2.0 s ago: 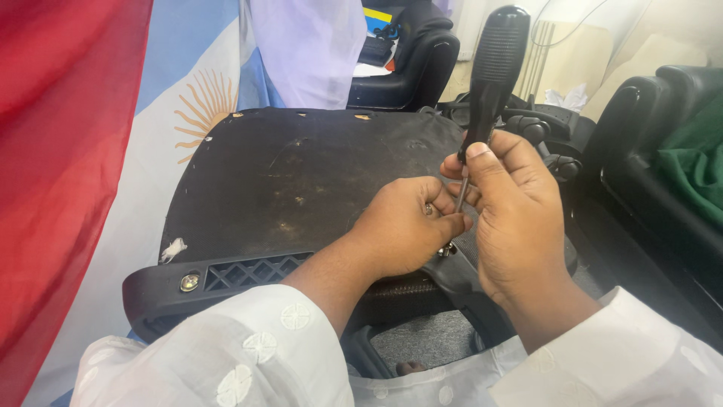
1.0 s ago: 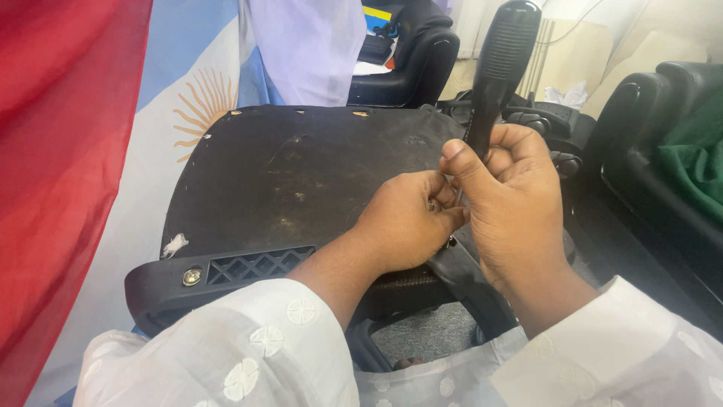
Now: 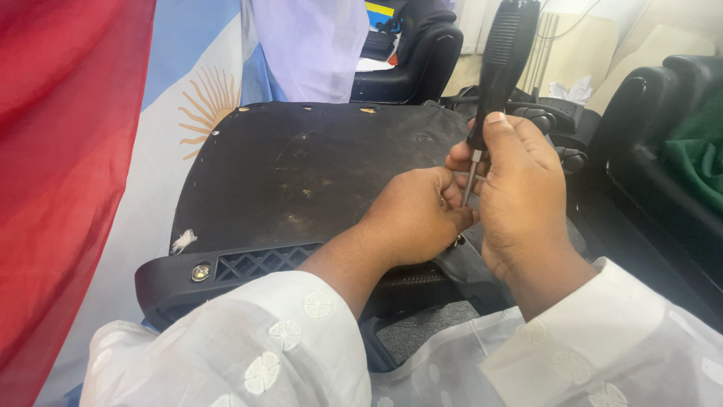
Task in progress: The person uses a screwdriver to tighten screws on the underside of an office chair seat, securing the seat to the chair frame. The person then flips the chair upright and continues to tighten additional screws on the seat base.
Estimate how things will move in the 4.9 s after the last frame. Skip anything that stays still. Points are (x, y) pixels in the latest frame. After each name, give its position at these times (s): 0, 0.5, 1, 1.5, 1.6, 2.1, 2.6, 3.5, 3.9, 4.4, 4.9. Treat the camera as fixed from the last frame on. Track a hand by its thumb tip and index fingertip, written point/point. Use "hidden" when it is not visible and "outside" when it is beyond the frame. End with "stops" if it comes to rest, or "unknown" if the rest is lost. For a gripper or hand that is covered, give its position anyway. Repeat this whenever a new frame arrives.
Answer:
black-handled screwdriver: (488, 106) (492, 105) (484, 105) (495, 110) (496, 109) (487, 105) (514, 109) (509, 124) (441, 171) (392, 197) (363, 204)
black office chair seat with armrest: (333, 194) (333, 194) (333, 194) (333, 194) (333, 194) (333, 194) (333, 194) (333, 194) (333, 194) (348, 198) (349, 194)
handful of metal screws: (443, 201) (438, 198) (437, 195) (438, 196) hidden hidden hidden (342, 160) (294, 164) hidden hidden
brass-colored screw: (459, 240) (455, 236) (455, 236) (454, 236) (454, 235) (451, 224) hidden hidden hidden hidden hidden
left hand: (477, 219)/(452, 218) (472, 212)/(460, 210) (477, 213)/(461, 210) (478, 216)/(449, 216) (478, 216)/(450, 216) (451, 238)/(441, 225) (445, 230)/(450, 230) (331, 131)/(347, 134) (309, 115)/(319, 137) (252, 157)/(248, 179) (232, 170)/(202, 189)
right hand: (491, 112)/(473, 123) (495, 114)/(470, 121) (477, 119)/(463, 123) (471, 120)/(460, 123) (472, 122)/(463, 119) (487, 120)/(469, 120) (515, 114)/(495, 116) (514, 125)/(493, 130) (452, 147)/(426, 168) (398, 183)/(380, 202) (370, 192)/(348, 214)

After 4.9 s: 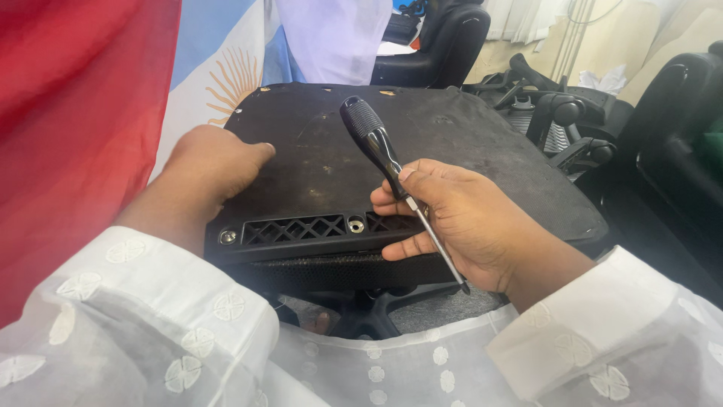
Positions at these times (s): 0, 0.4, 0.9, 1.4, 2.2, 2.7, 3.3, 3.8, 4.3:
black-handled screwdriver: (398, 183) (407, 181) (487, 156) (481, 144) (380, 185) (364, 182) (381, 81) (336, 106) (336, 111)
black office chair seat with armrest: (384, 173) (387, 173) (409, 163) (390, 159) (396, 162) (404, 172) (411, 171) (433, 171) (438, 169)
brass-colored screw: (227, 236) (227, 236) (227, 236) (227, 236) (227, 236) (227, 236) (227, 236) (227, 236) (327, 235)
left hand: (267, 151)/(239, 170) (232, 166)/(210, 177) (288, 170)/(265, 177) (310, 167)/(262, 157) (284, 184)/(255, 155) (288, 209)/(314, 194) (322, 248)/(299, 222) (324, 246)/(310, 231) (334, 218)/(325, 210)
right hand: (406, 170)/(382, 194) (417, 166)/(395, 188) (492, 141)/(474, 163) (485, 149)/(476, 161) (380, 188)/(391, 189) (365, 184)/(380, 195) (398, 80)/(370, 88) (340, 121)/(322, 113) (330, 143)/(326, 132)

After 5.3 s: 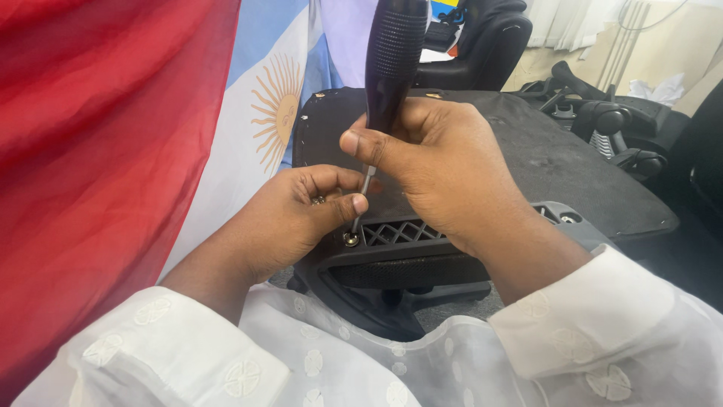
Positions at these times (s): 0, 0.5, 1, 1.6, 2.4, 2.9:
black-handled screwdriver: (381, 122) (372, 116) (360, 120) (355, 116) (364, 115) (374, 126)
left hand: (364, 203)/(377, 204) (364, 201)/(358, 212) (366, 203)/(372, 205) (370, 200)/(348, 212) (371, 211)/(357, 218) (379, 218)/(353, 226)
right hand: (350, 137)/(350, 139) (350, 138)/(357, 121) (342, 144)/(352, 134) (338, 144)/(349, 134) (343, 141)/(338, 122) (348, 154)/(348, 139)

